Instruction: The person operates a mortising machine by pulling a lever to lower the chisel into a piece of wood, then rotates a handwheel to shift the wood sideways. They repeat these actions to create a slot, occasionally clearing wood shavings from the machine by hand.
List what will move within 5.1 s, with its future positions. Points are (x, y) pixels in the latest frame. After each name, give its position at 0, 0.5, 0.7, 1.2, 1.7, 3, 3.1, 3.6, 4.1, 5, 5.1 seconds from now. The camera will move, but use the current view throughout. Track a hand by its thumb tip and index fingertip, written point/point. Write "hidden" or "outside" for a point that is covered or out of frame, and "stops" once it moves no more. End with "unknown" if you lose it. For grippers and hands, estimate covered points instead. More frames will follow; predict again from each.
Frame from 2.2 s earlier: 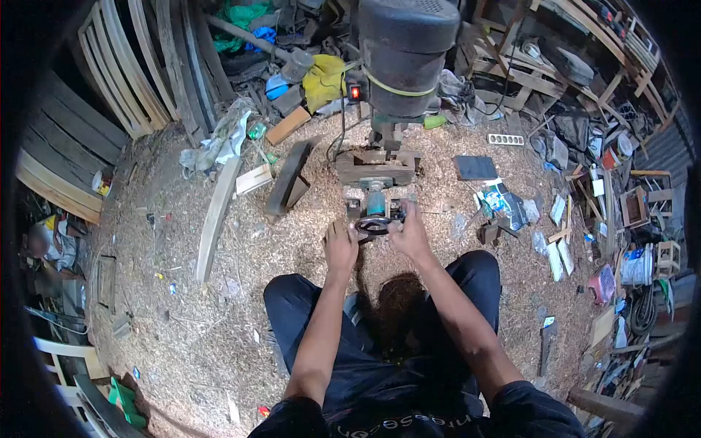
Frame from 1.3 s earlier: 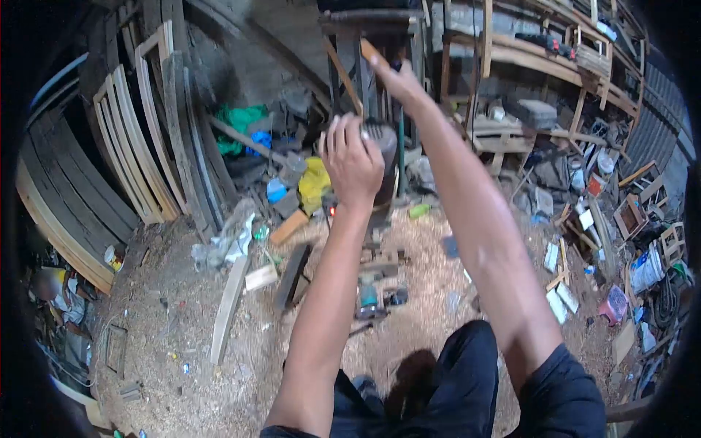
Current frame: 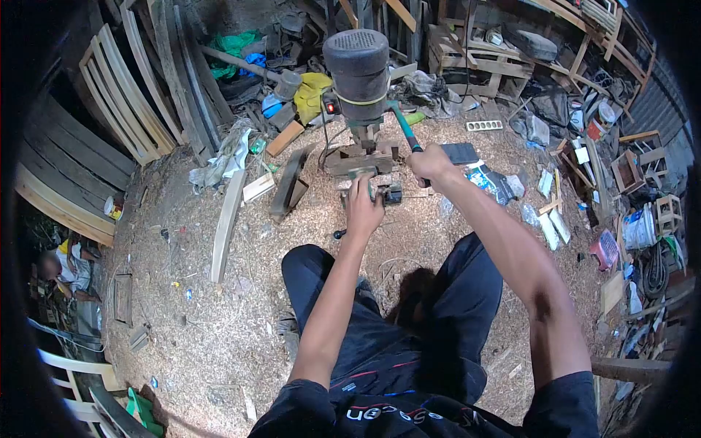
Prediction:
teal feed lever with black grip: (410, 136) (407, 146) (405, 147) (404, 158) (402, 162) (401, 160) (401, 158) (405, 129) (404, 48) (388, 10) (388, 16)
left hand: (376, 192)/(371, 174) (378, 202)/(372, 187) (369, 205)/(361, 191) (373, 221)/(358, 194) (377, 221)/(358, 192) (373, 221)/(357, 195) (372, 223)/(356, 197) (363, 213)/(344, 184) (351, 148)/(334, 121) (309, 21)/(312, 20) (300, 45)/(303, 43)
right hand: (413, 160)/(413, 167) (412, 190)/(414, 193) (410, 190)/(415, 194) (407, 204)/(412, 201) (402, 208)/(408, 202) (403, 208)/(410, 196) (406, 204)/(413, 192) (416, 151)/(417, 141) (404, 13)/(415, 5) (385, 9)/(391, 3) (396, 16)/(401, 15)

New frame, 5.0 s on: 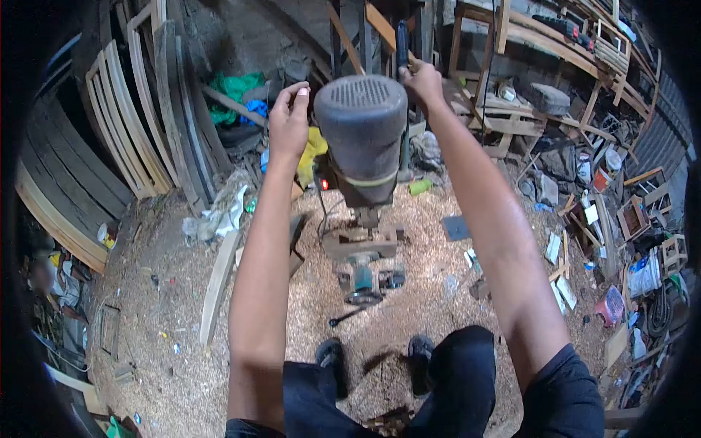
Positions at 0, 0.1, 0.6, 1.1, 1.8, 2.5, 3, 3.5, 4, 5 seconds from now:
teal feed lever with black grip: (403, 71) (404, 81) (404, 81) (404, 81) (404, 81) (404, 81) (404, 73) (417, 98) (423, 235) (419, 237)
left hand: (304, 91)/(309, 86) (291, 125)/(296, 119) (344, 330)/(338, 316) (336, 331)/(335, 323) (334, 323)/(334, 317) (323, 259)/(321, 248) (354, 94)/(346, 74) (353, 105)/(351, 86) (368, 268)/(347, 241) (372, 304)/(363, 290)
right hand: (400, 71)/(408, 62) (414, 82)/(419, 80) (377, 316)/(378, 297) (381, 303)/(371, 286) (376, 298)/(369, 290) (391, 252)/(395, 234) (395, 21)/(415, 30) (450, 10)/(420, 43) (444, 276)/(436, 264) (424, 295)/(434, 300)

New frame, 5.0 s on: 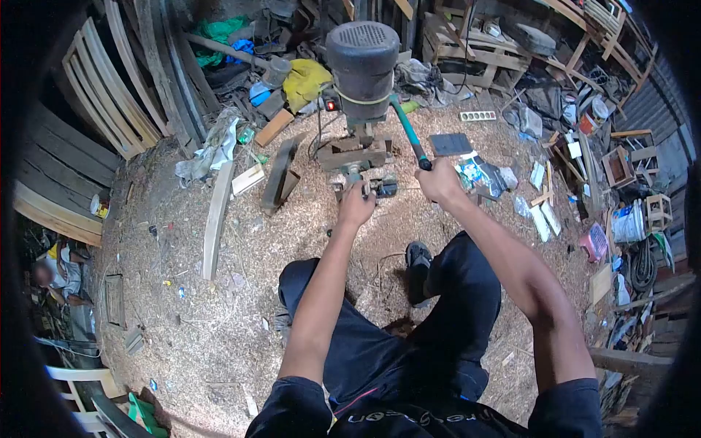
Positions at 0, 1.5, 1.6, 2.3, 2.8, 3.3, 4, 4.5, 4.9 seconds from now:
teal feed lever with black grip: (411, 134) (406, 152) (405, 151) (401, 154) (400, 155) (403, 151) (408, 39) (401, 14) outside
left hand: (371, 195)/(362, 184) (373, 215)/(348, 186) (373, 215)/(347, 187) (375, 215)/(347, 187) (373, 213)/(347, 186) (376, 216)/(347, 187) (365, 219)/(349, 191) (320, 50)/(308, 39) (337, 3)/outside
right hand: (420, 173)/(428, 180) (412, 194)/(415, 194) (410, 195)/(414, 193) (403, 201)/(408, 197) (400, 199)/(406, 196) (407, 196)/(414, 194) outside outside outside

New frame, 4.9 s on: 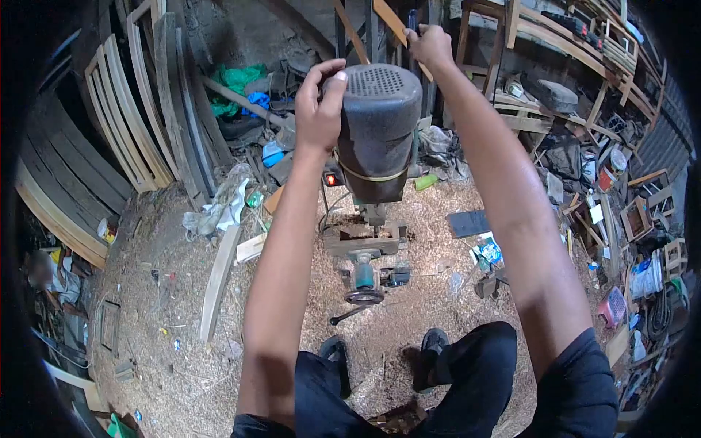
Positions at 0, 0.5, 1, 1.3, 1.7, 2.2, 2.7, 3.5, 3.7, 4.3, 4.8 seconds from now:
teal feed lever with black grip: (413, 60) (411, 60) (416, 129) (416, 129) hidden hidden hidden hidden hidden (416, 74) (418, 66)
left hand: (341, 74)/(344, 66) (325, 80)/(334, 73) (331, 253)/(325, 239) (343, 303)/(335, 296) (349, 303)/(341, 293) (349, 333)/(333, 315) (358, 338)/(334, 317) (338, 316)/(331, 305) (336, 300)/(332, 288) (362, 44)/(348, 33) (367, 56)/(357, 59)
right hand: (403, 30)/(415, 31) (411, 53)/(420, 53) (428, 189)/(430, 183) (391, 301)/(399, 297) (385, 306)/(389, 299) (386, 314)/(391, 307) (383, 313)/(389, 306) (383, 300)/(388, 293) (385, 288)/(389, 274) (422, 36)/(430, 39) outside/(420, 13)

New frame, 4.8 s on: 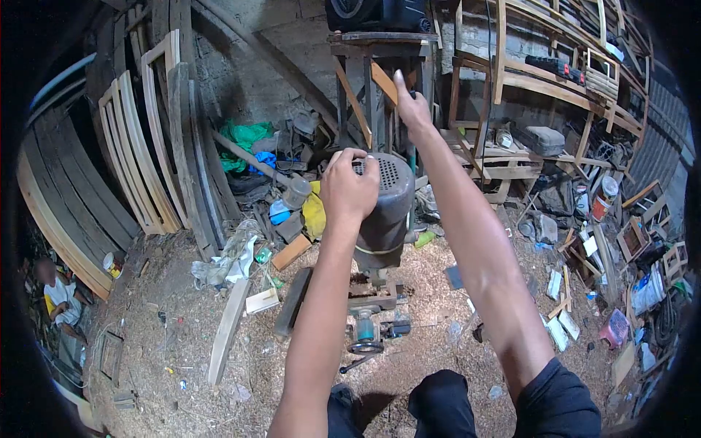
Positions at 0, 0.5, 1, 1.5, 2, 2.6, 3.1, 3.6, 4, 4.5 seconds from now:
teal feed lever with black grip: (412, 142) (434, 238) (431, 267) (426, 293) (425, 299) (421, 300) (420, 302) (418, 288) (422, 226) (418, 158)
left hand: (369, 158)/(361, 157) (370, 220)/(349, 195) (366, 321)/(350, 293) (379, 342)/(371, 321) (384, 331)/(373, 307) (376, 285)/(360, 254) (360, 292)/(346, 259) (354, 330)/(349, 316) (331, 314)/(326, 301) (313, 217)/(309, 207)
right hand: (397, 73)/(413, 96) (456, 208)/(438, 218) (429, 282)/(428, 290) (429, 322)/(438, 328) (430, 333)/(435, 333) (428, 341)/(430, 340) (426, 345)/(430, 340) (432, 316)/(432, 309) (429, 183)/(435, 187) (410, 129)/(421, 125)

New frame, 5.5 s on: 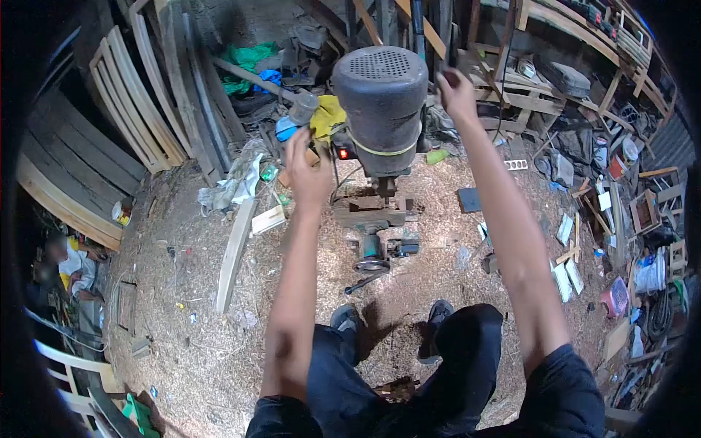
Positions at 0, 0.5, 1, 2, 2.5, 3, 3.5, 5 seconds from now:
left hand: (320, 144)/(308, 131) (344, 170)/(337, 165) (349, 189)/(347, 186) (342, 320)/(333, 314) (351, 273)/(351, 267) (367, 264)/(363, 253) (369, 250)/(365, 254) (365, 253)/(365, 253)
right hand: (438, 74)/(442, 72) (428, 189)/(430, 183) (432, 216)/(436, 208) (426, 297)/(432, 288) (410, 290)/(415, 282) (405, 251)/(412, 249) (397, 243)/(384, 254) (405, 249)/(398, 258)

